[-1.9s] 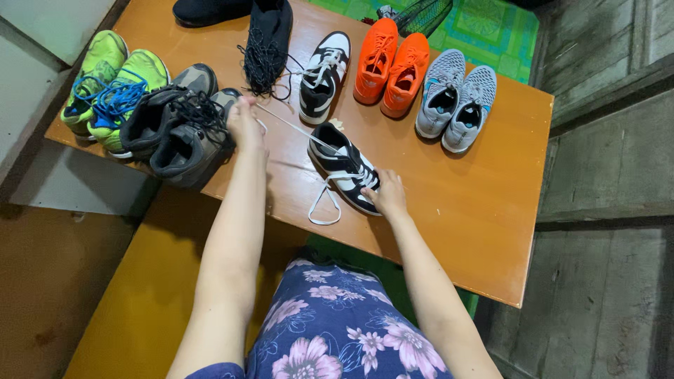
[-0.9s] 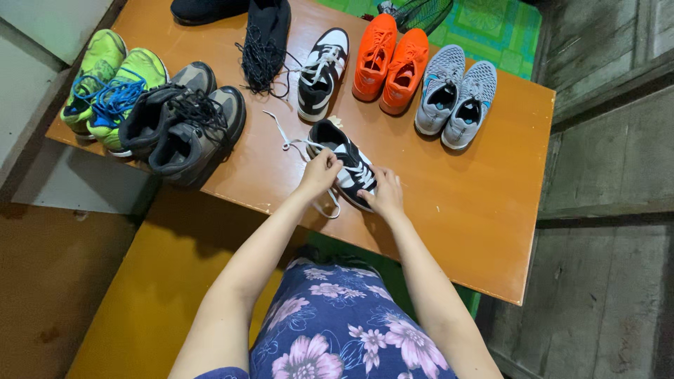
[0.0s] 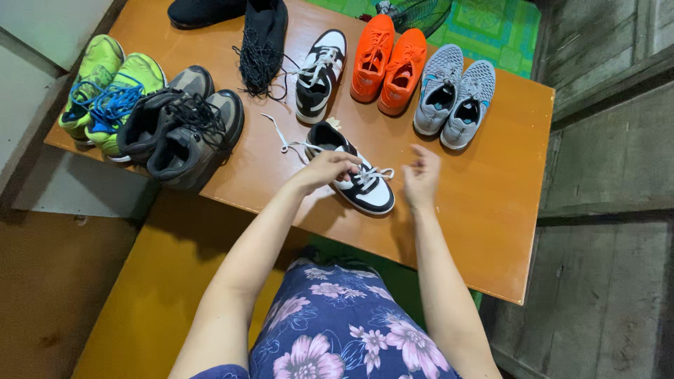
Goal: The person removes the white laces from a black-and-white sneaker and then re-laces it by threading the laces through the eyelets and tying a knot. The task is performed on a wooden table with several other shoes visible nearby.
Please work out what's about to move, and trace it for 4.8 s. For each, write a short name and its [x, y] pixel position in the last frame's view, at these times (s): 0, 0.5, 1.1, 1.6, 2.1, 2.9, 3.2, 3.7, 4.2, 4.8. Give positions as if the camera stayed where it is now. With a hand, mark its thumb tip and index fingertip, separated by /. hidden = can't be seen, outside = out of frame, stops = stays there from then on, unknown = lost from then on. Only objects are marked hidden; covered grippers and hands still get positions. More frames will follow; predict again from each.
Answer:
white shoelace: [364, 175] [368, 177] [379, 168] [380, 169] [379, 167] [376, 164] [378, 163] [372, 165] [358, 163] [355, 171]
left hand: [349, 164]/[359, 162] [345, 162]/[347, 154] [348, 176]/[347, 166] [355, 177]/[353, 168] [354, 174]/[354, 167] [352, 163]/[348, 170] [357, 170]/[357, 168] [355, 174]/[358, 171] [329, 157]/[332, 154] [312, 148]/[307, 141]
right hand: [406, 167]/[414, 148] [378, 175]/[374, 171] [374, 178]/[378, 176] [370, 179]/[373, 178] [365, 177]/[370, 179] [362, 177]/[365, 174] [365, 177]/[368, 169] [365, 176]/[367, 171] [369, 187]/[368, 173] [362, 190]/[374, 164]

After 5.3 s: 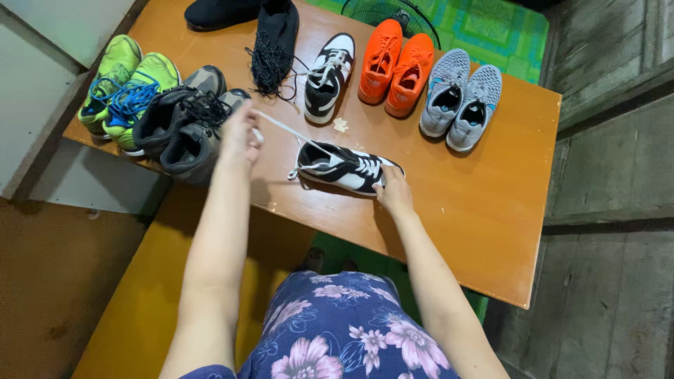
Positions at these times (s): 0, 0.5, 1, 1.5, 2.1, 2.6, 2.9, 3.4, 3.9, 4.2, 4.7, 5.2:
white shoelace: [313, 144] [305, 139] [366, 166] [415, 169] [395, 188] [364, 177] [362, 176] [356, 173] [357, 174] [361, 181] stops
left hand: [247, 103]/[250, 116] [240, 103]/[248, 110] [366, 157]/[366, 157] [338, 156]/[339, 152] [345, 176]/[344, 168] [345, 168]/[338, 174] [343, 170]/[338, 173] [344, 171]/[339, 174] [344, 172]/[340, 173] [343, 172]/[340, 172] [343, 171]/[338, 177] [342, 171]/[337, 178]
right hand: [375, 185]/[382, 164] [376, 185]/[383, 163] [372, 160]/[363, 144] [490, 159]/[485, 158] [468, 158]/[467, 156] [371, 169]/[370, 163] [364, 168]/[365, 166] [359, 167]/[361, 166] stops

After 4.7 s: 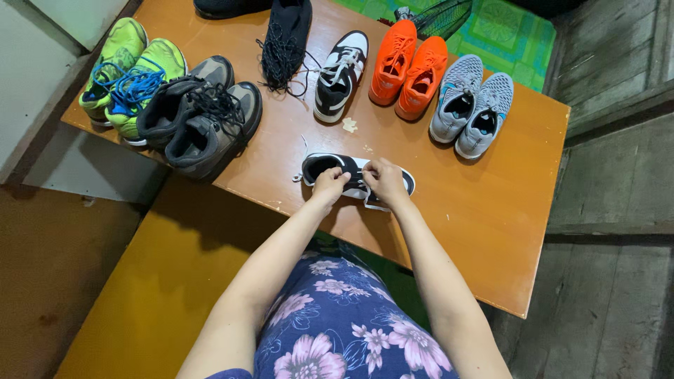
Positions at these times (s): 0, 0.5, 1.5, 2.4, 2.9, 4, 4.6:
left hand: [349, 174]/[343, 179] [347, 173]/[341, 181] [345, 175]/[348, 174] [357, 175]/[354, 173] [359, 173]/[354, 172] [353, 174]/[352, 168] [351, 172]/[341, 166]

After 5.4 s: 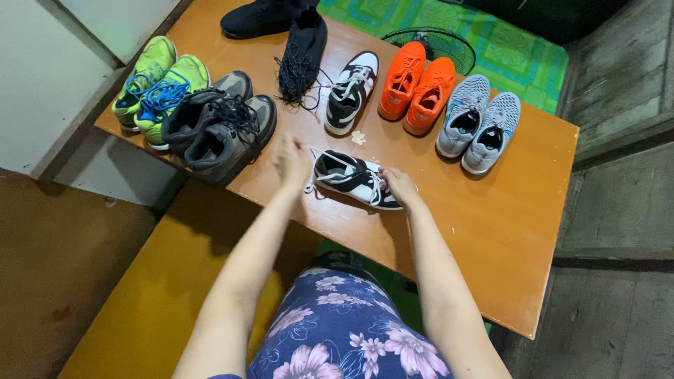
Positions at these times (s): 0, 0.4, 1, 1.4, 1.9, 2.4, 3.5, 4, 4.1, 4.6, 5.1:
white shoelace: [348, 171] [341, 172] [344, 149] [341, 167] [348, 162] [386, 189] [433, 187] [378, 177] [374, 175] [378, 172] [378, 171]
left hand: [299, 150]/[299, 144] [310, 141]/[310, 137] [299, 102]/[308, 114] [314, 140]/[313, 134] [339, 156]/[338, 155] [409, 166]/[405, 171] [348, 184]/[353, 181] [356, 175]/[355, 170] stops
right hand: [385, 171]/[378, 169] [383, 171]/[378, 168] [382, 185]/[379, 168] [382, 184]/[379, 168] [382, 184]/[379, 169] [385, 181]/[385, 172] [584, 180]/[577, 168] [396, 181]/[393, 173] [381, 179]/[379, 174] [374, 181]/[375, 178] [369, 178]/[372, 177]

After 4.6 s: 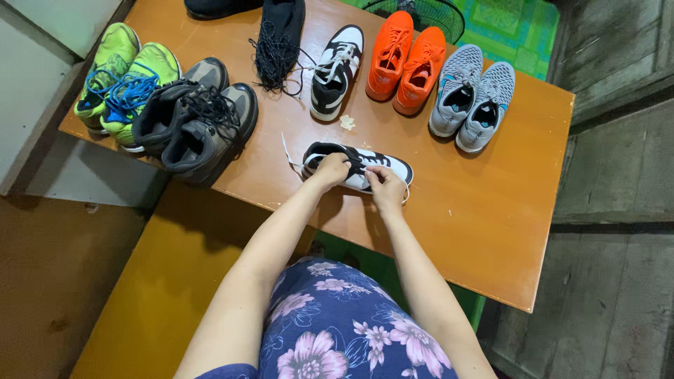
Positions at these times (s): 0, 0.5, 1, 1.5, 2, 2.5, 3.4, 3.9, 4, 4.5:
black-and-white sneaker: [357, 168] [358, 168] [360, 168] [359, 170] [344, 158] [338, 158] [333, 154] [331, 157] [331, 157] [337, 152]
white shoelace: [372, 162] [372, 162] [371, 165] [371, 164] [353, 149] [342, 150] [299, 128] [347, 155] [350, 153] [409, 155]
left hand: [350, 164]/[350, 161] [351, 163]/[352, 159] [348, 161]/[353, 163] [354, 166]/[350, 167] [317, 125]/[316, 124] [299, 121]/[301, 116] [232, 82]/[244, 95] [352, 143]/[354, 138] [350, 135]/[351, 130] [331, 154]/[333, 144]
right hand: [368, 173]/[369, 169] [363, 170]/[366, 168] [362, 176]/[363, 170] [359, 176]/[364, 174] [392, 164]/[394, 156] [366, 181]/[375, 150] [361, 180]/[368, 157] [343, 162]/[343, 141] [359, 150]/[351, 148] [498, 142]/[488, 132]

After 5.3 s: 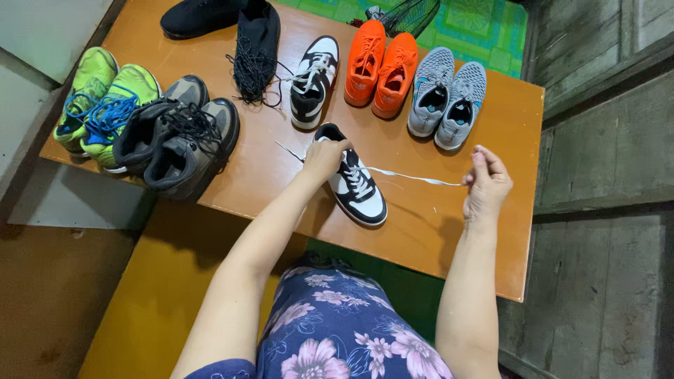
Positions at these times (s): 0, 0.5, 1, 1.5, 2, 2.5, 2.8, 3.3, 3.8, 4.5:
black-and-white sneaker: [351, 179] [352, 179] [362, 191] [368, 196] [355, 177] stops
white shoelace: [392, 174] [391, 179] [385, 174] [383, 181] [391, 174] [360, 171] [354, 172] [350, 170] [349, 172] [349, 166]
left hand: [340, 156]/[346, 151] [345, 157]/[351, 157] [351, 164]/[349, 164] [358, 177]/[358, 176] [344, 165]/[342, 166] [343, 167]/[344, 170] [343, 168]/[345, 169] [344, 170]/[346, 171] [344, 169]/[349, 170] [310, 156]/[318, 154]
right hand: [478, 154]/[478, 148] [462, 163]/[460, 159] [427, 166]/[427, 160] [436, 155]/[436, 150] [481, 154]/[482, 150] [374, 171]/[375, 167] [357, 173]/[358, 169] [351, 173]/[354, 172] [349, 172]/[353, 171] [351, 188]/[368, 166]

